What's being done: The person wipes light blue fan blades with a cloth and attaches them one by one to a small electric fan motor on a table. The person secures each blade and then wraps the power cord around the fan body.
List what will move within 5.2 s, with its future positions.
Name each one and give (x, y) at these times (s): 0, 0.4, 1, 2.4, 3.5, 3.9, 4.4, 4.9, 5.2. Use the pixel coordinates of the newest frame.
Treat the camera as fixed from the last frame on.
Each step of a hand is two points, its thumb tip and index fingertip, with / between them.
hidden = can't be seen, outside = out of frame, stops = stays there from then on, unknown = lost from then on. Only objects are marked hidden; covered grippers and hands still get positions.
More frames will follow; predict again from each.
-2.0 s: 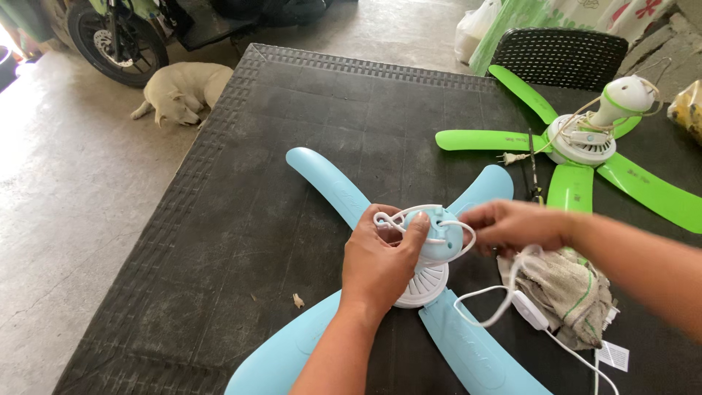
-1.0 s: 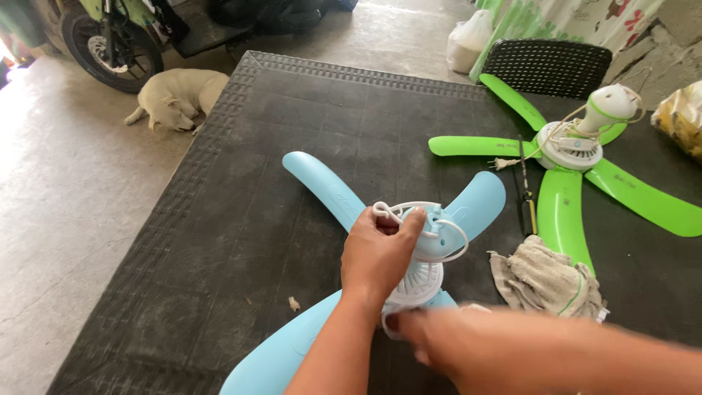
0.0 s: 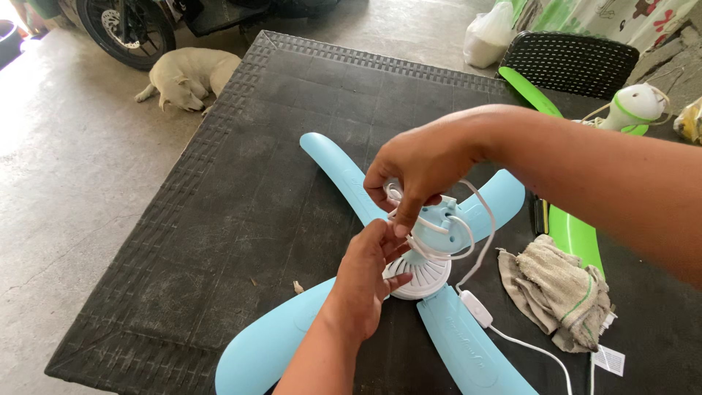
white power cord with switch and plug: (472, 269) (473, 252) (501, 284) (453, 279) (511, 299) (473, 303) (416, 287) (479, 231) (472, 203)
left hand: (387, 222)/(404, 229) (397, 224)/(419, 229) (461, 265)/(441, 229) (364, 199)/(409, 205) (407, 215)/(417, 223) (397, 217)/(407, 225) (406, 223)/(413, 229) (388, 232)/(412, 221) (404, 224)/(419, 231)
right hand: (394, 239)/(403, 218) (373, 209)/(388, 205) (456, 233)/(441, 227) (374, 220)/(382, 215) (485, 254)/(474, 245) (455, 331)/(467, 274) (449, 334)/(443, 324) (393, 235)/(389, 210) (376, 206)/(403, 193)

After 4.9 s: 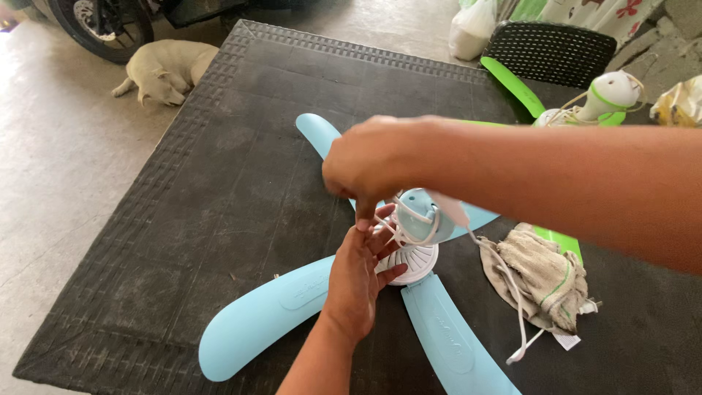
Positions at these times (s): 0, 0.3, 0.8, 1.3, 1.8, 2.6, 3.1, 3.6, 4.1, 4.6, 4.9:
light blue electric fan: (411, 247) (410, 250) (411, 252) (409, 252) (403, 259) (417, 257) (413, 259) (407, 260) (408, 263) (412, 267) (409, 261)
white power cord with switch and plug: (455, 216) (449, 189) (496, 241) (464, 301) (481, 308) (416, 218) (426, 217) (518, 169) (501, 221) (469, 290) (449, 316)
left hand: (366, 221)/(390, 209) (382, 212)/(398, 219) (380, 215)/(393, 226) (374, 223)/(387, 233) (379, 236)/(387, 235) (383, 223)/(393, 233) (384, 218)/(388, 231) (389, 223)/(391, 238) (388, 232)/(388, 246) (398, 265)/(382, 232) (399, 290)/(376, 230)
right hand: (371, 223)/(366, 198) (354, 195)/(382, 182) (453, 226)/(450, 230) (491, 331)/(470, 292) (409, 277)/(370, 261) (378, 192)/(379, 180) (449, 177)/(433, 178) (475, 123)/(437, 141) (526, 223)/(517, 226) (532, 358)/(504, 323) (503, 387)/(463, 348)

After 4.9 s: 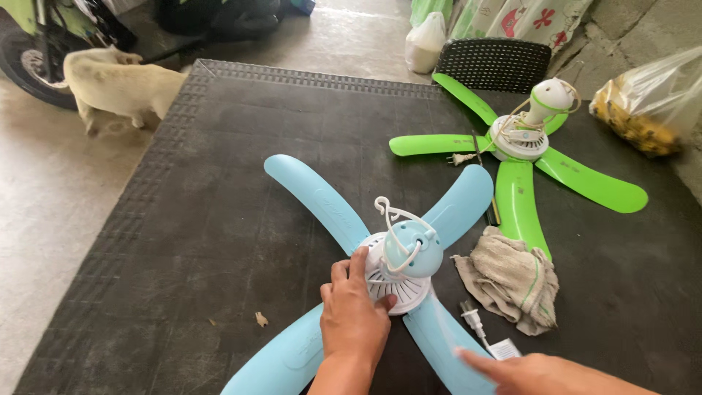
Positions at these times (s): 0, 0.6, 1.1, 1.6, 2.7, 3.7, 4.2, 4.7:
light blue electric fan: (399, 274) (407, 282) (411, 270) stops
white power cord with switch and plug: (444, 324) (434, 288) (430, 235) (491, 287) (434, 305) (381, 242) (405, 258) (404, 265)
left hand: (391, 305)/(363, 248) (402, 300)/(376, 257) (405, 303)/(373, 249) (402, 304)/(388, 235) (421, 308)/(410, 328) (345, 204)/(332, 203) (426, 205)/(421, 209) (410, 197)/(419, 200)
right hand: (504, 389)/(461, 355) (381, 273)/(364, 257) (371, 208)/(381, 200) (440, 221)/(437, 239) (426, 295)/(406, 298) (444, 320)/(435, 279) (450, 306)/(442, 272) (436, 318)/(455, 236)

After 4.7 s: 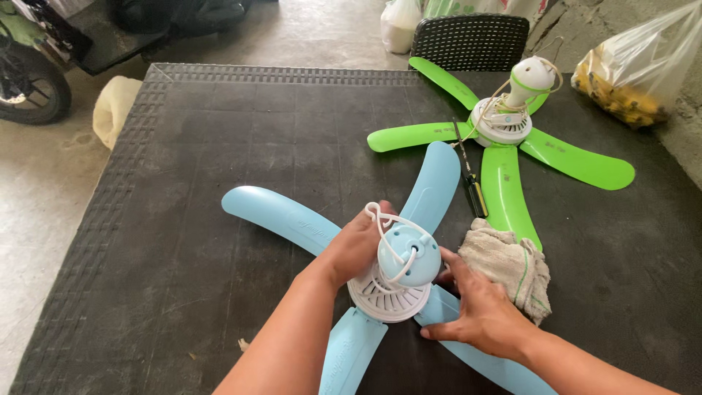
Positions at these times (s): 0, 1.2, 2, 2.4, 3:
light blue electric fan: (395, 276) (350, 248) (373, 149) (382, 140) (378, 143)
white power cord with switch and plug: (386, 282) (341, 248) (372, 141) (383, 130) (379, 136)
left hand: (386, 211)/(396, 210) (366, 239)/(346, 208) (390, 135)/(368, 104) (396, 130)/(380, 100) (397, 143)/(369, 100)
right hand: (423, 336)/(437, 245) (371, 299)/(395, 223) (430, 212)/(419, 163) (431, 190)/(423, 149) (431, 196)/(420, 163)

